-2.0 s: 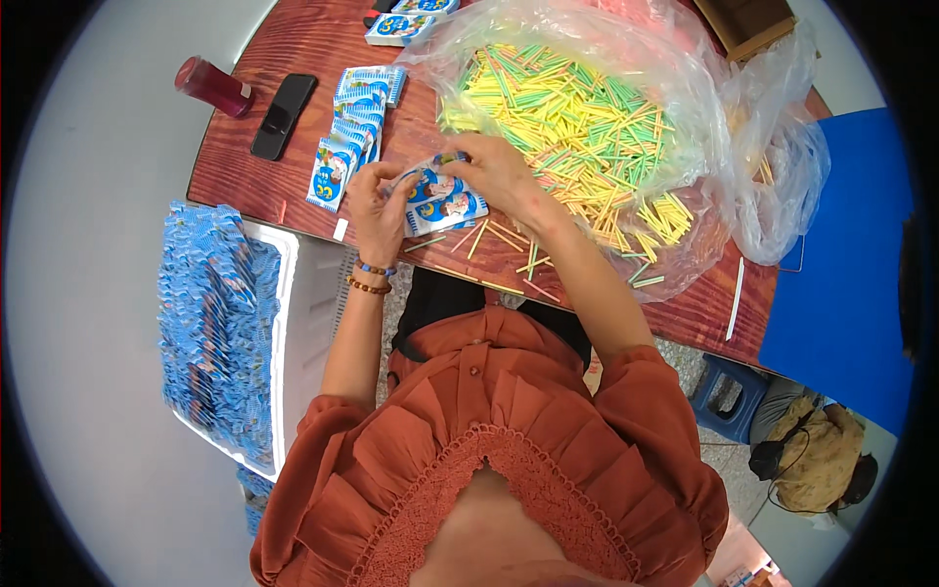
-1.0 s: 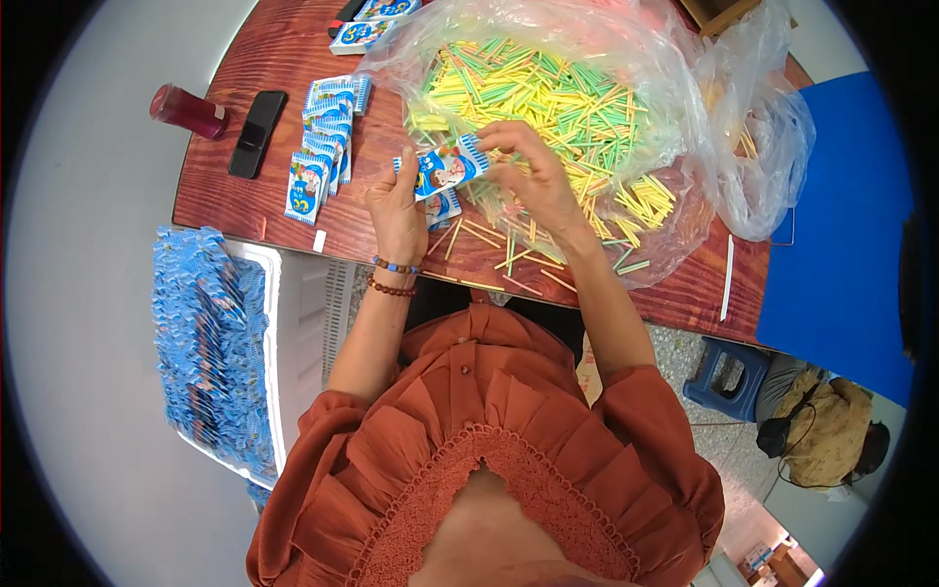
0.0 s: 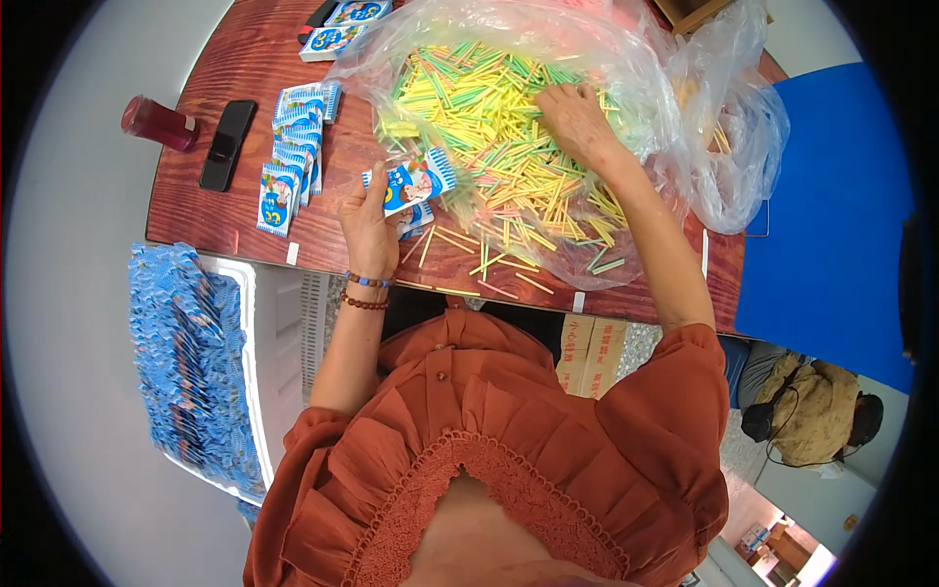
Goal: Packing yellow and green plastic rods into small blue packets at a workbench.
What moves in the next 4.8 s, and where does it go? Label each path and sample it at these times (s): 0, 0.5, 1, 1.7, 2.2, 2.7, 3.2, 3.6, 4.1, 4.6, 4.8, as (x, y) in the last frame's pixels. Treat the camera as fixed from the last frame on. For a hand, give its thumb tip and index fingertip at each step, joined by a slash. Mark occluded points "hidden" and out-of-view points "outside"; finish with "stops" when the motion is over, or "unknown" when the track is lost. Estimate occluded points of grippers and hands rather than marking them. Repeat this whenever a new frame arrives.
small blue packet: (414, 181) (425, 168) (434, 153) (430, 151) (428, 142) (419, 140) (412, 138) (396, 143) (315, 166) (301, 143) (306, 148)
bunch of yellow and green rods: hidden (559, 92) (566, 80) (491, 122) (450, 111) hidden hidden hidden hidden hidden hidden
left hand: (380, 170)/(395, 170) (383, 161)/(405, 161) (392, 150)/(416, 146) (392, 145)/(417, 132) (386, 141)/(412, 123) (373, 141)/(401, 122) (372, 145)/(395, 126) (354, 151)/(379, 131) (286, 201)/(282, 191) (329, 185)/(257, 171) (321, 184)/(257, 174)
right hand: (543, 117)/(543, 106) (547, 87)/(547, 91) (561, 71)/(546, 68) (477, 121)/(466, 100) (464, 108)/(451, 77) (441, 94)/(426, 81) (430, 92)/(421, 79) (408, 108)/(398, 94) (332, 147)/(327, 144) (289, 114)/(296, 95) (312, 107)/(326, 96)

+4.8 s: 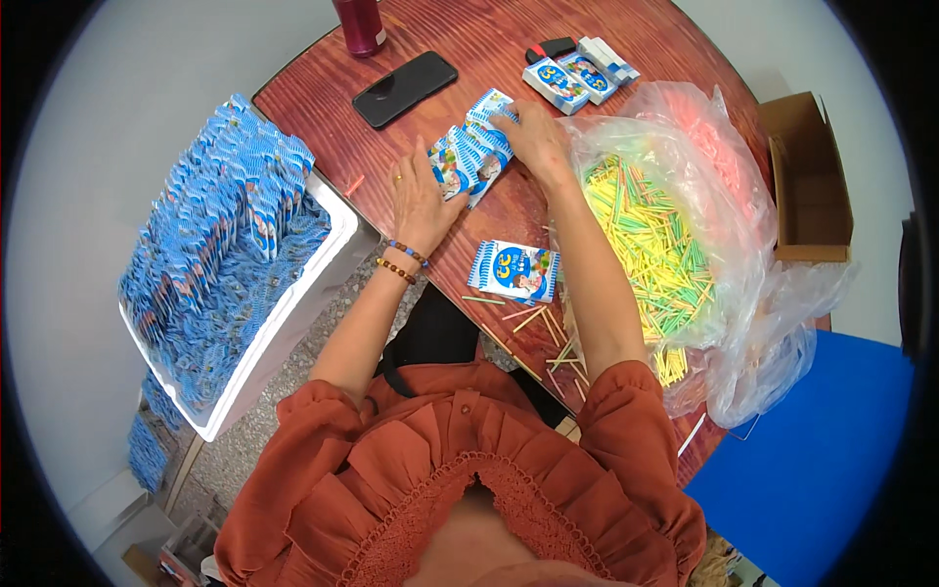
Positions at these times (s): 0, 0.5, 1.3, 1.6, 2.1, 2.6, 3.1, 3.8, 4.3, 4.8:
stack of blue packets: (467, 153) (437, 171) (400, 189) (223, 274) (166, 291) (171, 288) (176, 283) (178, 291) stops
left hand: (464, 192)/(419, 138) (457, 199)/(403, 148) (427, 209)/(370, 179) (266, 280)/(211, 275) (204, 302)/(170, 291) (204, 299)/(180, 292) (193, 308)/(173, 310) (182, 314)/(177, 310) (190, 318)/(181, 318) (200, 323)/(174, 322)
right hand: (502, 121)/(516, 120) (452, 156)/(455, 147) (386, 204)/(394, 171) (226, 285)/(227, 243) (174, 299)/(176, 273) (184, 283)/(174, 262) (275, 305)/(261, 293) (296, 310)/(285, 303) (300, 315)/(289, 309) (317, 314)/(305, 307)

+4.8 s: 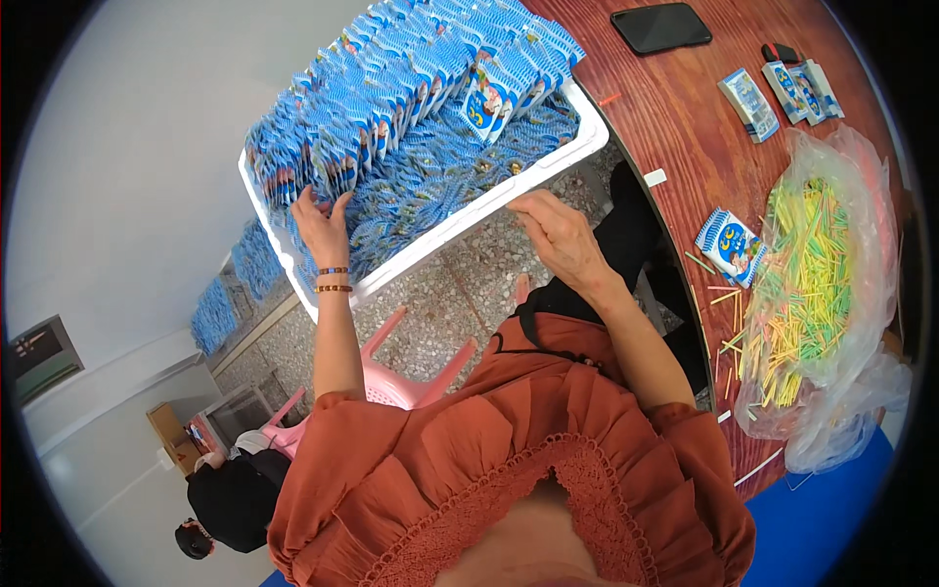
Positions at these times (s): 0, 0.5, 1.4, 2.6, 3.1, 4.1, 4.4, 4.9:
small blue packet: (731, 247) (731, 247) (757, 246) (775, 300) (777, 307) (769, 300) (768, 294) (782, 295)
left hand: (346, 194)/(312, 187) (550, 155)/(548, 145) (742, 227)/(739, 220) (763, 255)/(762, 264) (766, 261)/(767, 270) (762, 263)/(765, 275) (759, 260)/(762, 272) (773, 261)/(774, 271)
right hand: (527, 218)/(516, 205) (727, 212)/(733, 204) (758, 244)/(758, 241) (790, 303)/(778, 299) (753, 327)/(765, 306) (818, 321)/(827, 310) (821, 323)/(826, 316) (852, 328)/(848, 317)

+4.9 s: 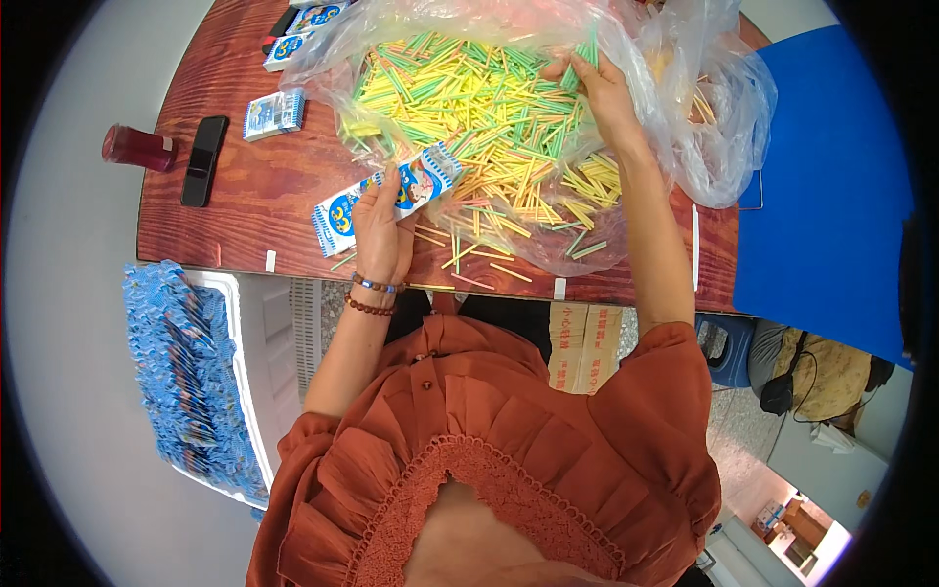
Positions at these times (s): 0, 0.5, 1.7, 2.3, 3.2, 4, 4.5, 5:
small blue packet: (417, 179) (425, 154) (410, 149) (400, 146) (366, 139) (284, 142) (273, 135) (273, 135)
bunch of green rods: (582, 63) (528, 108) (467, 126) (446, 129) hidden hidden hidden hidden
left hand: (388, 171)/(406, 170) (390, 148)/(415, 147) (373, 145)/(395, 142) (365, 146)/(383, 139) (337, 145)/(355, 128) (272, 167)/(277, 155) (319, 191)/(312, 182) (338, 195)/(328, 194)
right hand: (568, 58)/(557, 57) (515, 101)/(494, 91) (486, 136)/(499, 138) (461, 133)/(481, 129) (393, 124)/(413, 109) (290, 126)/(299, 113) (330, 144)/(327, 128) (379, 175)/(381, 159)

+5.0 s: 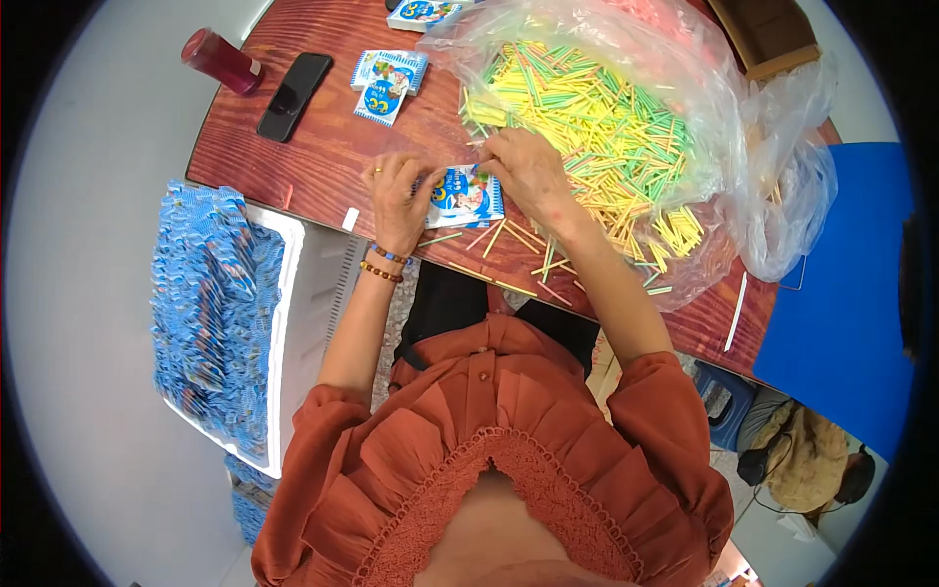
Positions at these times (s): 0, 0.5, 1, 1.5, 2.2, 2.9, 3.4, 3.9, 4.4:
small blue packet: (462, 195) (460, 168) (512, 195) (523, 195) (527, 195) (525, 194) (540, 179) (560, 162) (555, 159)
bunch of green and yellow rods: hidden hidden hidden hidden hidden hidden (698, 120) (647, 142) (620, 132)
left hand: (441, 173)/(431, 168) (421, 166)/(419, 162) (473, 177)/(477, 174) (475, 175)/(485, 175) (468, 179)/(479, 174) (472, 181)/(480, 176) (483, 168)/(495, 166) (500, 148)/(518, 146) (497, 145)/(509, 143)
right hand: (486, 165)/(491, 151) (485, 156)/(491, 152) (516, 184)/(521, 192) (526, 184)/(520, 191) (649, 166)/(646, 156) (649, 155)/(649, 148) (684, 113)/(667, 114) (648, 132)/(622, 118) (609, 124)/(580, 107)

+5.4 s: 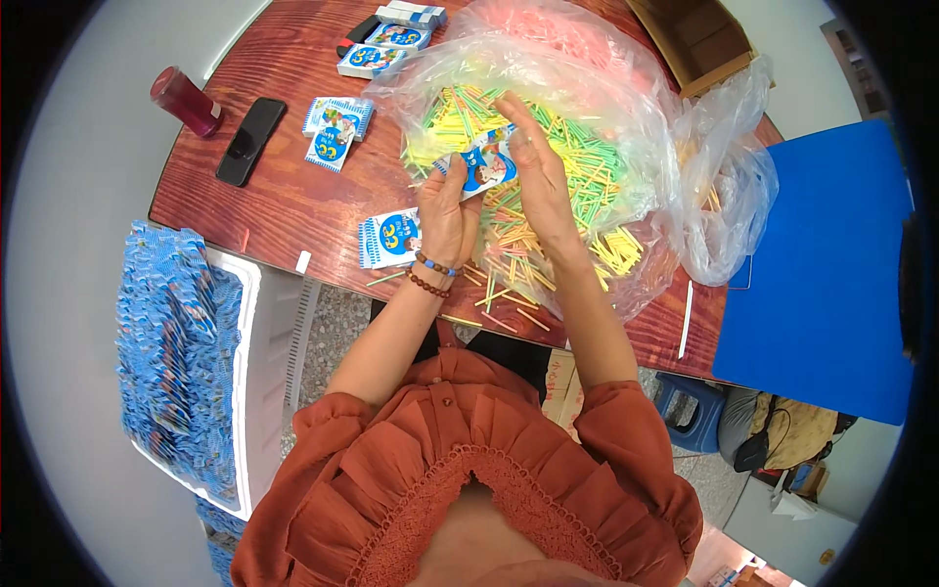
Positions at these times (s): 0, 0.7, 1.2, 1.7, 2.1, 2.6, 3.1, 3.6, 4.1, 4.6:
small blue packet: (480, 164) (415, 182) (408, 194) (389, 189) (356, 173) (327, 144) stops
small blue packet: (395, 236) (395, 236) (395, 236) (395, 236) (395, 236) (395, 236) (395, 236) (415, 240) (401, 224) (394, 231)
left hand: (453, 156)/(470, 150) (383, 184)/(406, 175) (379, 193)/(401, 189) (364, 190)/(386, 175) (334, 190)/(343, 175) (294, 222)/(278, 219) (310, 232)/(305, 236) (433, 169)/(424, 156) (383, 217)/(372, 210) (377, 213)/(380, 212)
right hand: (523, 131)/(508, 101) (523, 160)/(532, 160) (527, 154)/(526, 159) (422, 183)/(409, 160) (365, 169)/(361, 163) (343, 123)/(348, 99) (454, 192)/(455, 178) (429, 216)/(435, 196) (427, 199)/(428, 197) (414, 216)/(409, 211)

